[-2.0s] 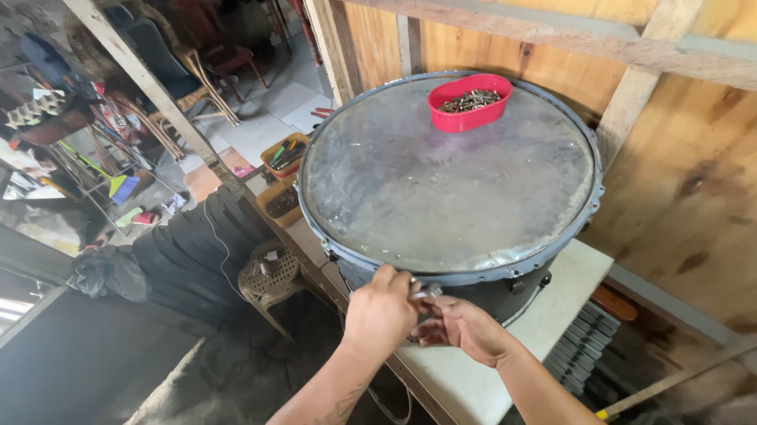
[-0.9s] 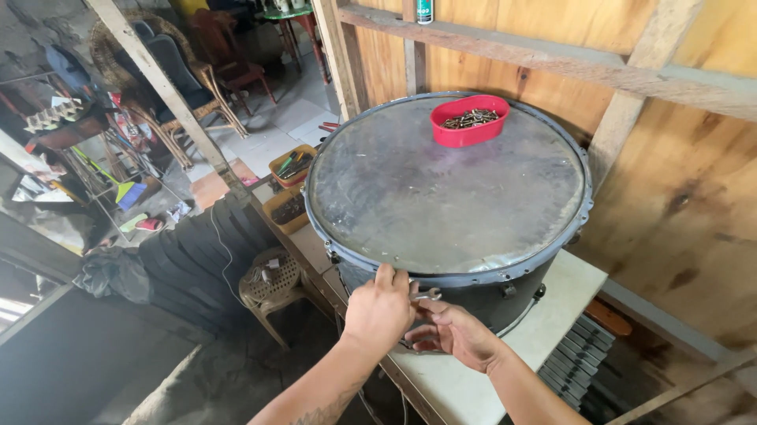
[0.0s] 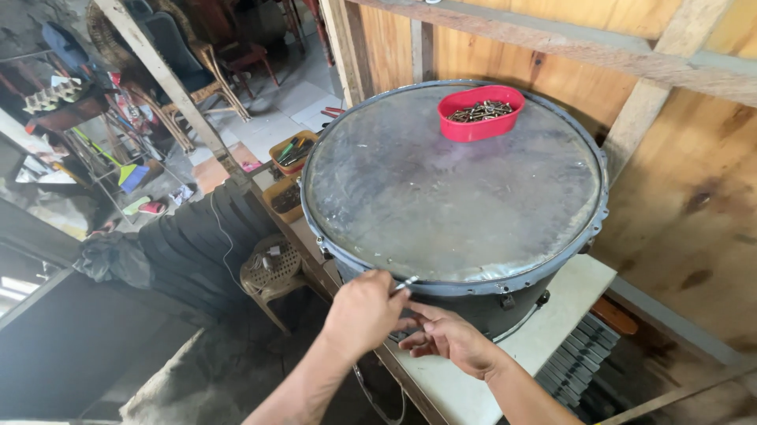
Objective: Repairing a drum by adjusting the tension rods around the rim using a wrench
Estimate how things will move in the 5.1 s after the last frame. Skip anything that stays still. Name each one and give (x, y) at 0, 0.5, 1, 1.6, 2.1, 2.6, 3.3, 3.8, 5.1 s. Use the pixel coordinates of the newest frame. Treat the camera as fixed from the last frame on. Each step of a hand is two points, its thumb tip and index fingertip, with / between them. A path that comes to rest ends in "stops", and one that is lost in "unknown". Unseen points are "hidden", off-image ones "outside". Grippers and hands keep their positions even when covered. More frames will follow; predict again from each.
silver combination wrench: (397, 288) (377, 292) (381, 279) (430, 327) (461, 313) (382, 340) (352, 318) (369, 289) (416, 336)
left hand: (405, 291)/(384, 299) (379, 289)/(378, 298) (390, 281)/(367, 287) (418, 302)/(424, 314) (445, 293)/(451, 312) (386, 344)/(398, 340) (352, 326)/(353, 309) (366, 294)/(367, 287) (421, 319)/(423, 329)
right hand: (422, 325)/(397, 302) (421, 323)/(401, 303) (425, 322)/(403, 304) (437, 316)/(411, 317) (472, 333)/(466, 305) (429, 333)/(420, 330) (402, 308)/(391, 304) (400, 310)/(411, 323) (404, 311)/(386, 334)

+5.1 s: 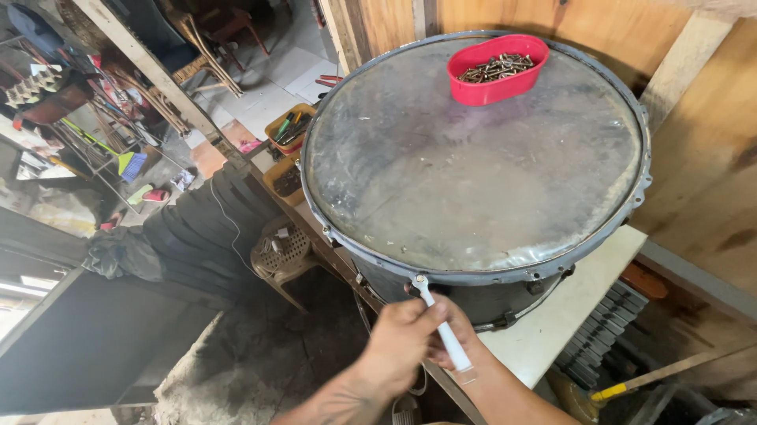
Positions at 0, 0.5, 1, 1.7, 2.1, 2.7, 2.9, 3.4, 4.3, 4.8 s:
silver combination wrench: (444, 327) (463, 311) (393, 281) (405, 269) (435, 326) (420, 268) (424, 273) (438, 276) stops
left hand: (447, 308)/(450, 320) (470, 325)/(469, 309) (391, 280)/(393, 279) (407, 262)/(385, 267) (433, 294)/(432, 309) (425, 277)/(419, 277) (422, 280)/(420, 287) (411, 292)/(413, 283) (421, 290)/(412, 282) (420, 288)/(413, 282)
right hand: (425, 294)/(408, 319) (422, 295)/(419, 297) (422, 293)/(414, 291) (420, 293)/(417, 293) (421, 291)/(431, 306) (435, 310)/(445, 325) (424, 298)/(433, 313) (420, 302)/(429, 309) (419, 294)/(427, 304) (418, 298)/(425, 303)

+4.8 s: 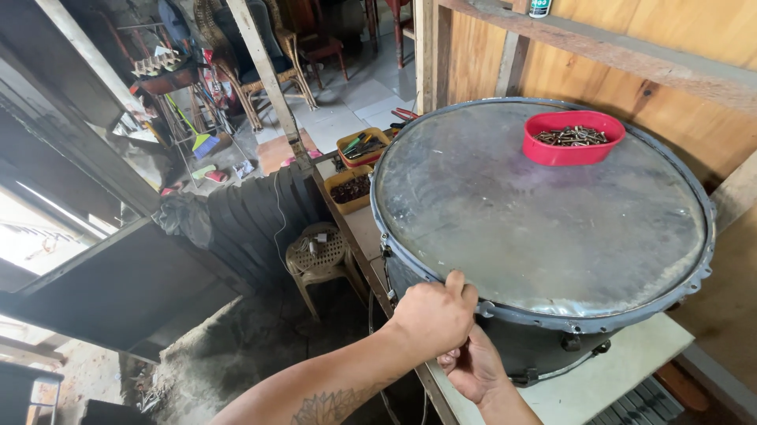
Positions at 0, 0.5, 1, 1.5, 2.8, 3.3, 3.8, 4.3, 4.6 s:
left hand: (461, 313)/(456, 305) (459, 311)/(457, 306) (461, 312)/(458, 302) (457, 313)/(458, 303) (460, 313)/(457, 305) (477, 303)/(458, 301) (479, 307)/(457, 297) (463, 319)/(458, 299) (457, 308)/(455, 303)
right hand: (451, 325)/(457, 331) (453, 323)/(456, 331) (454, 319)/(458, 332) (453, 322)/(460, 331) (457, 323)/(469, 330) (457, 318)/(465, 327) stops

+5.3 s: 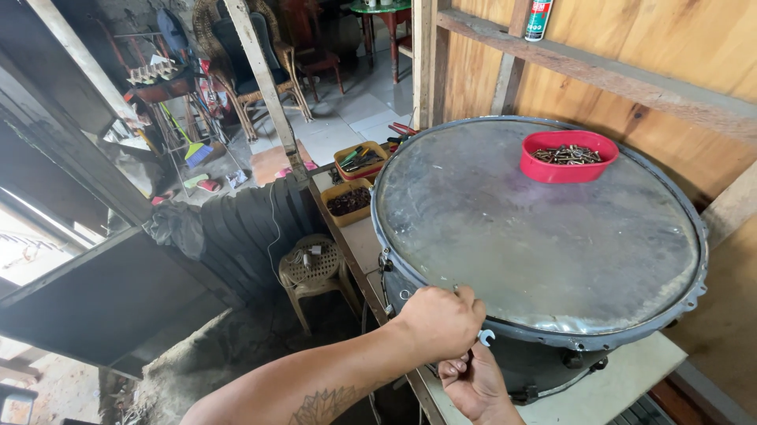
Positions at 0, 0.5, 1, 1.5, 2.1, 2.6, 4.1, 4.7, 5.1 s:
left hand: (465, 324)/(462, 314) (462, 328)/(461, 317) (461, 336)/(463, 317) (460, 326)/(462, 317) (470, 337)/(464, 318) (483, 330)/(466, 316) (487, 321)/(468, 315) (466, 326)/(462, 311) (456, 335)/(464, 314)
right hand: (460, 337)/(469, 350) (459, 342)/(469, 349) (461, 341)/(468, 350) (462, 341)/(468, 353) (466, 342)/(471, 352) (461, 342)/(470, 352) (460, 339)/(472, 352) (458, 342)/(469, 347) (475, 342)/(467, 349)

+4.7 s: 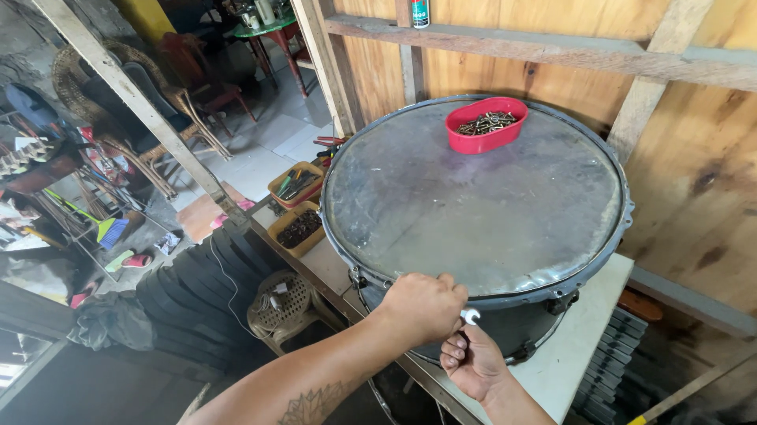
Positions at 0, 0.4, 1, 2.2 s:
silver combination wrench: (464, 314) (461, 322) (447, 316) (427, 277)
left hand: (455, 315)/(447, 301) (449, 327)/(450, 305) (441, 324)/(438, 297) (430, 279)/(418, 270)
right hand: (452, 331)/(463, 332) (466, 324)/(462, 333) (454, 320)/(462, 329) (522, 356)/(517, 359)

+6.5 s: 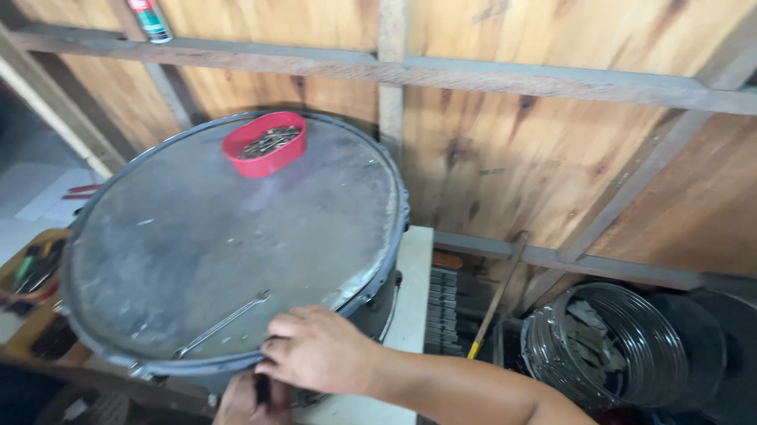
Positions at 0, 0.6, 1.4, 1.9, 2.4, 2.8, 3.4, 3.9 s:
metal tension rod: hidden (284, 328) (290, 321) (290, 325) (288, 303) (287, 287) (329, 246) (326, 254)
left hand: (280, 369)/(268, 362) (289, 339)/(282, 337) (300, 333)/(288, 331) (299, 329)/(286, 331) (266, 338)/(269, 331) (240, 314)/(234, 302) (313, 259)/(305, 249) (316, 262)/(310, 255)
right hand: (257, 371)/(277, 354) (276, 346)/(277, 316) (287, 341)/(285, 309) (296, 324)/(292, 325) (308, 313)/(314, 321) (296, 290)/(292, 289) (342, 253)/(339, 240) (338, 258)/(334, 248)

